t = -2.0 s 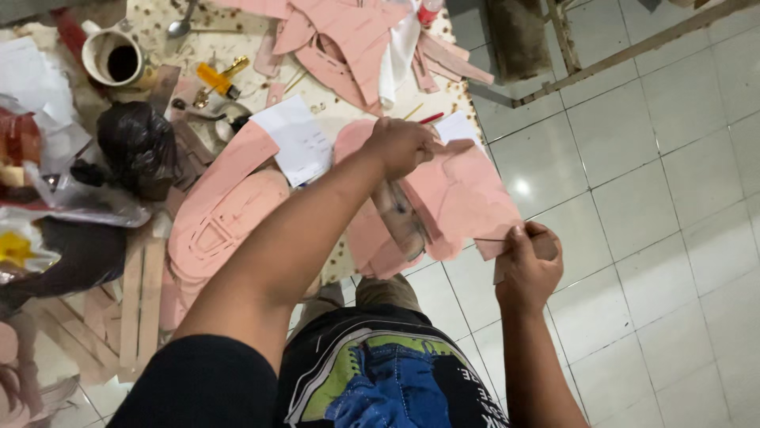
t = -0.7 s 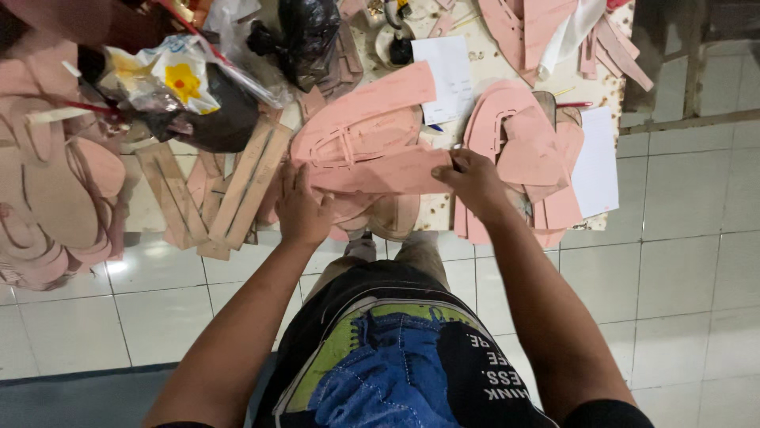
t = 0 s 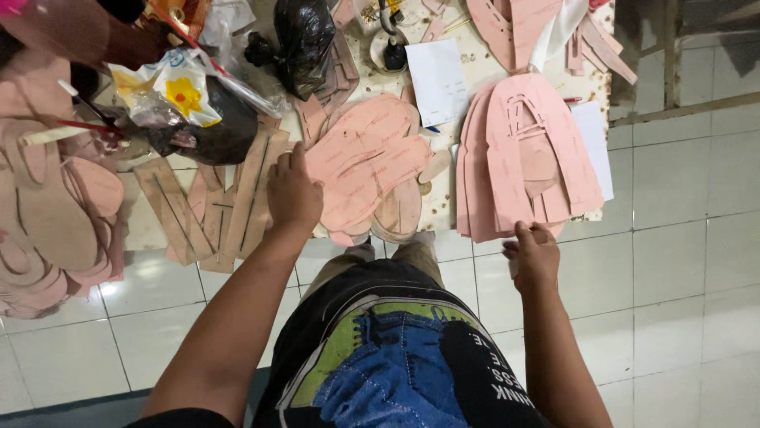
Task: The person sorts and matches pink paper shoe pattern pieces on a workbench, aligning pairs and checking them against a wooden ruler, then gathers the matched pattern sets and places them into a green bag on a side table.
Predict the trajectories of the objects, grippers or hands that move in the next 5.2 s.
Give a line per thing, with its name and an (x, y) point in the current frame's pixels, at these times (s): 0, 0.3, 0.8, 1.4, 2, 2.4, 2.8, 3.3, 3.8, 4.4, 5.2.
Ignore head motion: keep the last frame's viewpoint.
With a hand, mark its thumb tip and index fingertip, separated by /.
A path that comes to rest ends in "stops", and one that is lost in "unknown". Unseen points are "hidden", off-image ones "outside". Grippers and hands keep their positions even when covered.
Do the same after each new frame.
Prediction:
U-shaped pink upper pattern: (534, 143) (586, 169) (586, 169) (586, 169) (586, 169) (586, 169) (586, 169) (586, 169) (586, 169) (586, 169) hidden
pink insole patterns: (366, 160) (363, 151) (502, 139) (491, 140) (491, 140) (491, 140) (491, 140) (491, 140) (491, 140) hidden hidden
tan cardboard sole templates: (397, 212) (397, 212) (373, 167) (373, 168) (504, 112) (538, 139) (547, 127) stops
small rounded pink pattern piece: hidden hidden hidden (314, 170) (314, 170) (314, 170) (323, 169) (339, 176) (453, 153) (494, 130) (494, 130)
small angular pink pattern piece: hidden hidden hidden (413, 146) (413, 146) (413, 146) (413, 146) (408, 140) (450, 162) hidden hidden
left hand: (319, 184)/(300, 145) (308, 167)/(306, 163) (349, 192)/(326, 158) (350, 206)/(318, 180) (334, 207)/(321, 194) (316, 199)/(301, 168) (311, 193)/(298, 161) (330, 186)/(336, 188) (369, 203)/(363, 187) (370, 162)/(366, 139) (460, 100)/(464, 87)
right hand: (521, 227)/(530, 225) (504, 216)/(514, 199) (555, 187)/(562, 179) (451, 229)/(454, 218) (522, 204)/(530, 204) (565, 192)/(577, 183) (488, 153)/(502, 130) (406, 162)/(422, 141) (458, 175)/(464, 158) (517, 181)/(541, 170) (533, 175)/(535, 175)

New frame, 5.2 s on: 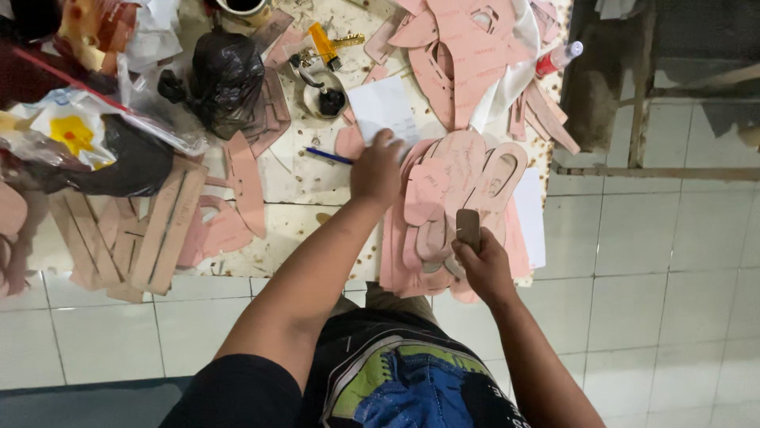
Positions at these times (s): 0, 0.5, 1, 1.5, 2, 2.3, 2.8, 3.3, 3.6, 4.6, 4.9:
small brown cardboard tab: (468, 228) (484, 184) (392, 89) (529, 144) (501, 259) hidden hidden hidden hidden hidden hidden
white paper note: (384, 109) (384, 109) (396, 118) (474, 142) (463, 208) stops
short pink paper strip: (372, 78) (372, 78) (372, 78) (372, 78) (372, 78) (372, 78) (372, 78) (372, 78) (366, 79) (457, 77) hidden
left hand: (394, 158)/(401, 145) (395, 204)/(397, 180) (346, 267)/(344, 245) (291, 264)/(284, 245) (203, 265)/(202, 244) (167, 275)/(164, 257) (211, 274)/(208, 261) (220, 278)/(215, 266) (224, 279)/(219, 268) (231, 278)/(226, 269) (233, 283)/(229, 272)
right hand: (458, 244)/(462, 242) (469, 184)/(476, 177) (405, 105)/(398, 79) (490, 153)/(499, 138) (485, 251)/(489, 242) (373, 143)/(387, 136) (347, 94)/(377, 88) (371, 105)/(389, 96) (351, 96)/(380, 91) (423, 97)/(444, 85) (335, 138)/(362, 99)

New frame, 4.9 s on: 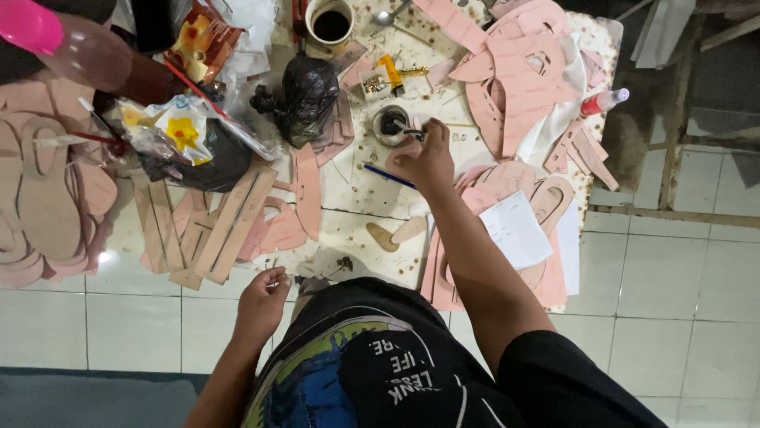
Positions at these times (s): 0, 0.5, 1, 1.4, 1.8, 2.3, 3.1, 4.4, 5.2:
small brown cardboard tab: hidden (543, 107) (405, 194) (331, 214) (326, 196) hidden hidden hidden hidden
teardrop-shaped pink piece: (404, 158) (481, 115) hidden hidden hidden hidden hidden hidden hidden
curved pink upper pattern: (306, 193) (306, 193) (306, 193) (306, 193) (303, 196) (398, 153) hidden hidden hidden
bundle of cardboard strap templates: (235, 222) (235, 222) (242, 205) (239, 210) (247, 209) (244, 215) (266, 247) (338, 225) (341, 243)
slotted cardboard strip: hidden hidden hidden hidden hidden hidden hidden (377, 233) (486, 231)
slotted cardboard strip: hidden hidden hidden hidden hidden hidden hidden (591, 165) (602, 150)
left hand: (287, 281)/(282, 271) (283, 277)/(279, 271) (245, 250)/(209, 225) (241, 256)/(210, 229) (240, 261)/(216, 229) (236, 257)/(218, 230) (274, 273)/(283, 245) (326, 252)/(343, 238) (322, 266)/(338, 257)
right hand: (397, 158)/(425, 126) (516, 113)/(516, 107) (405, 206)/(401, 203) (322, 220)/(330, 198) (306, 202)/(315, 201) (404, 213)/(395, 216) (345, 237)/(345, 236) (387, 267)/(385, 258) (603, 160)/(607, 150)

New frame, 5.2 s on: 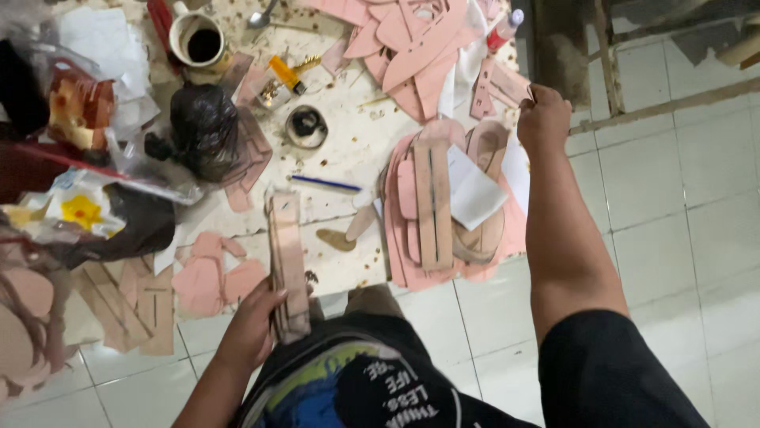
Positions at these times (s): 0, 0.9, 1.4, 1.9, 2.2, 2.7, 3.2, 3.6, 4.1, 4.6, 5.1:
small brown cardboard tab: hidden (573, 89) (604, 150) (519, 182) (470, 200) (391, 230) (341, 236) hidden hidden hidden hidden
bundle of cardboard strap templates: (289, 264) (310, 254) (305, 254) (300, 246) (314, 241) (307, 262) (321, 252) (296, 283) (292, 283) (295, 274) (292, 284)
slotted cardboard strip: (511, 87) (528, 94) (538, 91) (433, 204) (423, 193) stops
left hand: (282, 292)/(297, 277) (302, 282)/(315, 272) (298, 280)/(311, 270) (302, 269)/(314, 257) (314, 269)/(324, 253) (307, 276)/(317, 248) (323, 273)/(333, 239) (289, 303)/(312, 246) (287, 308)/(295, 259) (286, 305)/(286, 286) (300, 313)/(292, 299)
right hand: (525, 94)/(525, 83) (565, 101)/(566, 105) (588, 150)/(588, 149) (451, 248)/(453, 242) (341, 284)/(346, 255) (386, 235)/(382, 224) (337, 247)/(352, 238) (326, 267)/(328, 250) (318, 262)/(327, 247) (324, 272)/(323, 266) (289, 306)/(285, 300)

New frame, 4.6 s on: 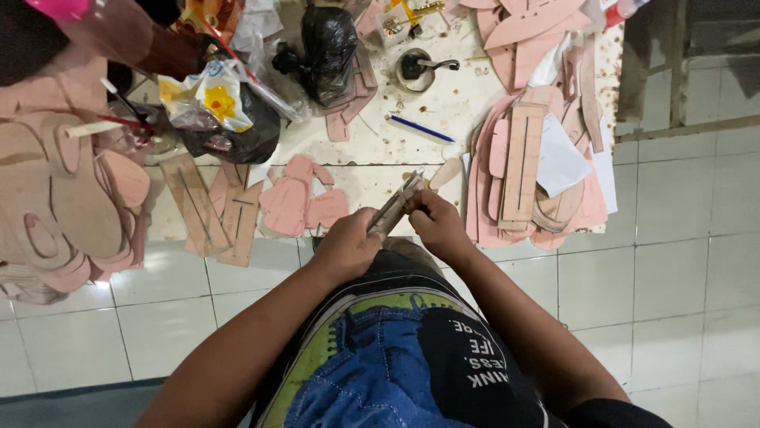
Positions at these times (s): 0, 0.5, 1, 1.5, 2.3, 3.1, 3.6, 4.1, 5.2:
bundle of cardboard strap templates: (394, 208) (395, 214) (372, 214) (392, 209) (511, 174) stops
bunch of small pink oval pieces: (297, 200) (297, 200) (297, 200) (297, 200) (302, 201) (280, 213) (272, 217) (273, 213) (261, 250)
left hand: (382, 235)/(379, 220) (384, 249)/(375, 236) (376, 209)/(379, 220) (381, 196)/(391, 199) (297, 229)/(269, 202) (278, 235)/(282, 231) (258, 242)/(263, 227) (259, 232)/(264, 216) (246, 249)/(256, 240)
right hand: (412, 215)/(410, 210) (385, 236)/(383, 230) (414, 209)/(413, 197) (403, 211)/(401, 197) (371, 212)/(375, 189) (308, 230)/(317, 216) (300, 180)/(317, 142) (294, 199)/(306, 193) (320, 240)/(326, 227)

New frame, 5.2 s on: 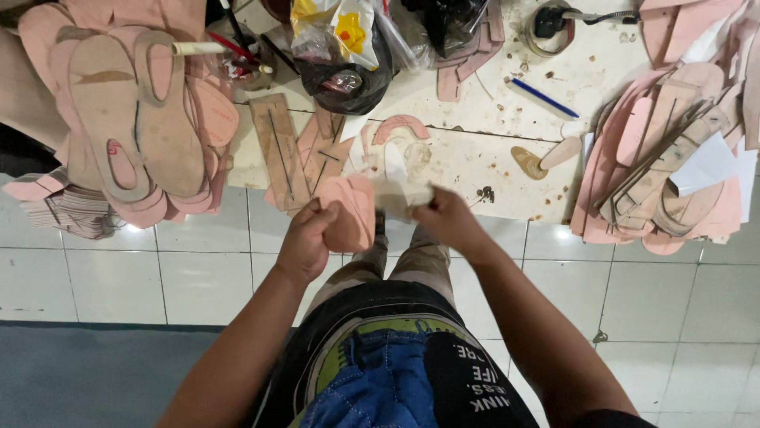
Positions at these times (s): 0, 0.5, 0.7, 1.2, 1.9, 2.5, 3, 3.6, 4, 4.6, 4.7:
bunch of small pink oval pieces: (347, 212) (345, 217) (352, 222) (394, 187) (705, 17) outside stops
knotted black plastic bag: (451, 24) (451, 24) (451, 24) (451, 24) (451, 24) outside outside outside outside stops
buckle-shaped cardboard template: hidden hidden hidden hidden hidden hidden outside outside outside (492, 1) (502, 29)
left hand: (334, 208)/(343, 200) (337, 212)/(340, 198) (339, 214)/(344, 205) (387, 182)/(396, 177) (422, 179)/(418, 178) (402, 196)/(400, 193) (399, 181)/(397, 181) (397, 190)/(395, 190) (402, 183)/(400, 184) (412, 160)/(409, 162) (414, 152)/(407, 150)
right hand: (411, 210)/(415, 196) (408, 137)/(411, 107) (411, 133)/(414, 119) (404, 206)/(425, 196) (707, 11)/(737, 11) (450, 36)/outside outside outside outside (489, 45)/(493, 49) (493, 77)/(494, 80)

